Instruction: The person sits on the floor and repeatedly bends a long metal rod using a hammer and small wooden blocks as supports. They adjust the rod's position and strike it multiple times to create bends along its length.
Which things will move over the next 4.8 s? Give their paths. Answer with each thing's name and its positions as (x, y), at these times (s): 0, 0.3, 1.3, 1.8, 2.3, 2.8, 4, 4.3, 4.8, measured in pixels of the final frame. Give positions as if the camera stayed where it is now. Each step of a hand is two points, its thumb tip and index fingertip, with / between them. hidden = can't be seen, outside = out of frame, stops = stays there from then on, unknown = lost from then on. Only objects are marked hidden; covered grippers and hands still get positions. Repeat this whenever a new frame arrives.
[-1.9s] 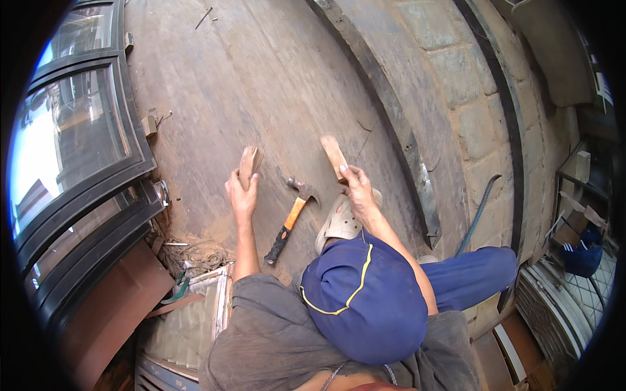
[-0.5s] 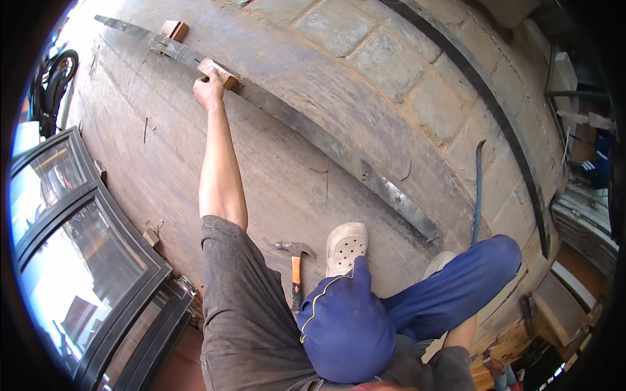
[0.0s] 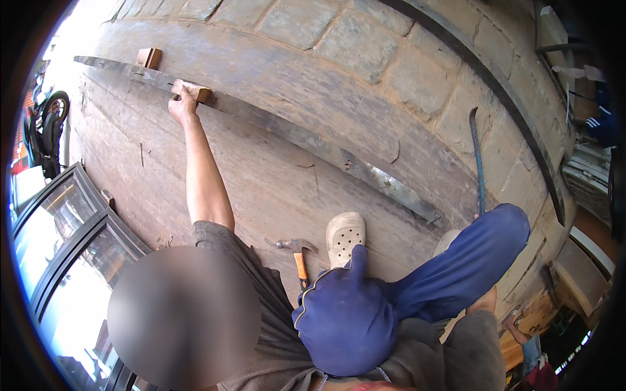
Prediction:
blue rebar crowbar: (480, 171) (482, 176) hidden (115, 141) (124, 101) (140, 111) (209, 78) (242, 91) (262, 108)
longer wooden wedge block: (193, 91) (199, 89) (206, 92) stops
left hand: (192, 82)/(186, 95) (218, 83)/(185, 93) (312, 204)/(314, 216) (191, 105)/(205, 101) (192, 91)/(203, 88) (218, 108)/(234, 111) (424, 238)/(368, 239) (419, 218)/(373, 230) (402, 216)/(374, 222)
right hand: (433, 282)/(432, 283) (463, 245)/(462, 247) unknown

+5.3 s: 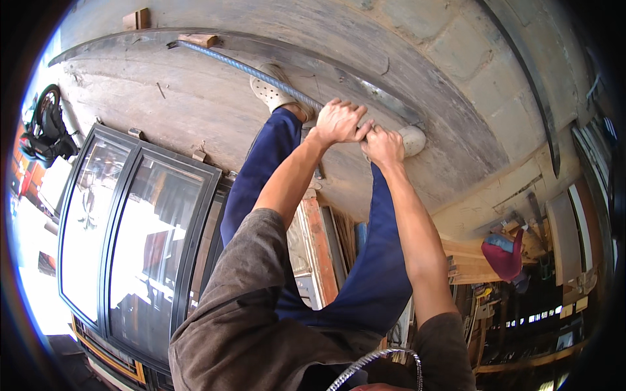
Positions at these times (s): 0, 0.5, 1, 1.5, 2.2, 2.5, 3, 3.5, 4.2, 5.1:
blue rebar crowbar: (269, 79) (272, 78) (278, 75) (287, 66) (263, 69) (268, 120) (252, 218) (266, 195) (169, 131) (71, 125)
left hand: (371, 123)/(358, 115) (374, 117)/(371, 88) (379, 106)/(371, 77) (382, 79)/(371, 57) (283, 96)/(297, 98) (302, 150)/(311, 156) (283, 246)/(296, 246) (302, 232)/(316, 227) (219, 159)/(244, 159) (88, 167)/(122, 144)
right hand: (366, 141)/(371, 133) (356, 133)/(368, 100) (357, 123)/(367, 90) (369, 96)/(366, 83) (317, 163)/(329, 165) (302, 237)/(315, 235) (284, 329)/(294, 320) (295, 295)/(307, 285) (181, 266)/(192, 248) (78, 255)/(79, 233)

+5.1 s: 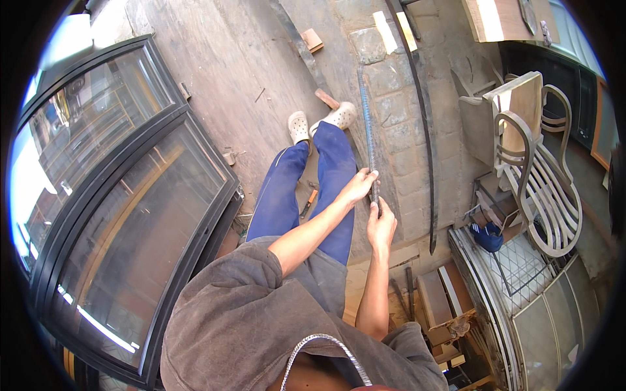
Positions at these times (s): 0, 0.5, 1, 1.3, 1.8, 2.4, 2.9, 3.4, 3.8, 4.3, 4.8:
blue rebar crowbar: (370, 137) (350, 144) (351, 143) (353, 149) (362, 158) (368, 155) (369, 139) (366, 142) (353, 138) (345, 134) (343, 129)
longer wooden wedge block: (327, 99) (327, 99) (327, 99) (327, 99) (327, 99) (347, 92) (318, 83) (316, 79) (323, 80) stops
left hand: (375, 172)/(373, 172) (363, 179)/(352, 179) (359, 179)/(351, 179) (358, 180)/(349, 180) (339, 119)/(338, 111) (340, 94)/(341, 89) (325, 89)/(313, 92) (323, 82)/(304, 86) (343, 112)/(342, 115) (331, 100)/(329, 103) (378, 167)/(377, 154)
right hand: (376, 204)/(380, 196) (362, 209)/(365, 202) (360, 208)/(363, 202) (359, 210)/(363, 204) (364, 201)/(368, 199) (376, 208)/(379, 210) (369, 192)/(371, 194) (375, 201)/(378, 200) (387, 211)/(392, 199) (369, 192)/(375, 181) (371, 187)/(376, 189)

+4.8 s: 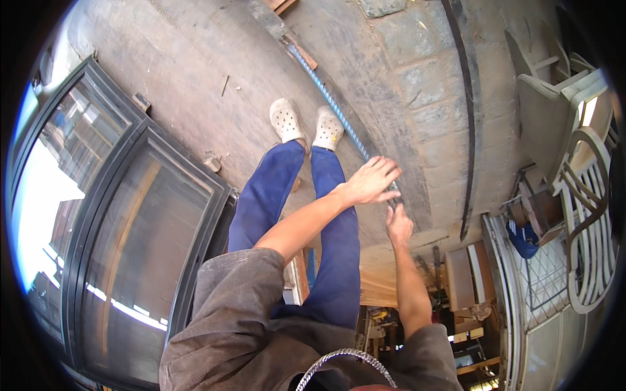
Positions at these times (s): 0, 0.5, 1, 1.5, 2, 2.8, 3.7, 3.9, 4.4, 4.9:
blue rebar crowbar: (345, 124) (329, 114) (330, 93) (364, 126) (373, 187) (255, 76) (255, 54) (239, 54) (158, 18) outside
longer wooden wedge block: (305, 57) (305, 57) (305, 57) (305, 57) (282, 38) outside outside stops
left hand: (397, 194)/(397, 171) (378, 161)/(384, 131) (355, 132)/(357, 115) (342, 92)/(315, 78) (298, 43)/(277, 51) outside outside outside outside outside
right hand: (388, 208)/(396, 209) (380, 180)/(393, 166) (369, 145)/(383, 135) (376, 193)/(379, 194) (367, 252)/(368, 254) (232, 193)/(244, 192) (231, 176)/(253, 171) (225, 174)/(245, 158) (81, 98)/(116, 26) unknown

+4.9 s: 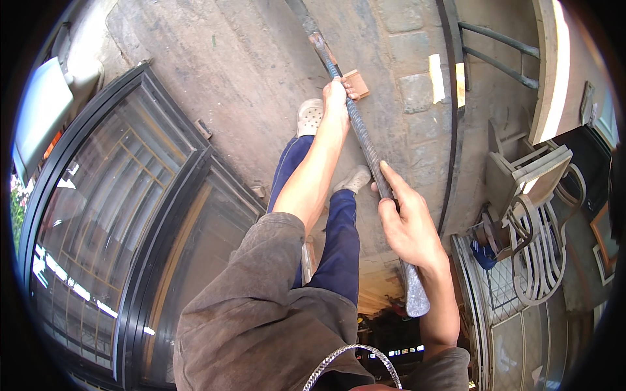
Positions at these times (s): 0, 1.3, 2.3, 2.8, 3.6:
blue rebar crowbar: (364, 142) (362, 136) (341, 131) (363, 132) (344, 123)
left hand: (336, 76)/(343, 79) (401, 190)/(391, 179) (368, 183)/(358, 178) (390, 171)/(379, 169) (373, 175)/(356, 171)
right hand: (390, 200)/(388, 164) (383, 204)/(389, 209) (355, 194)/(362, 199) (377, 184)/(382, 187) (366, 185)/(366, 190)

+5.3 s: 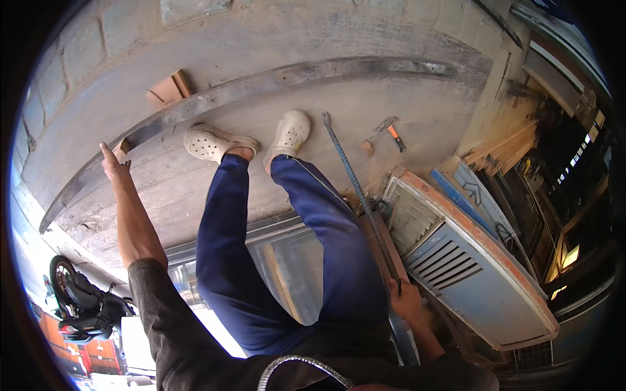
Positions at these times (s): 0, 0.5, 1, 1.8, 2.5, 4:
blue rebar crowbar: (363, 200) (348, 197) (418, 208) (494, 134) (432, 86) (376, 52)
longer wooden wedge block: (120, 151) (142, 119) (374, 110) (458, 63) (418, 19) (396, 36)
left hand: (106, 139)/(115, 151) (157, 129)/(138, 129) (368, 129)/(354, 103) (460, 72)/(454, 49) (418, 28)/(416, 17) (371, 82)/(377, 45)
right hand: (392, 281)/(397, 288) (371, 280)/(373, 288) (411, 288)/(400, 301) (492, 160)/(479, 166) (438, 123)/(425, 129) (324, 48)/(327, 73)

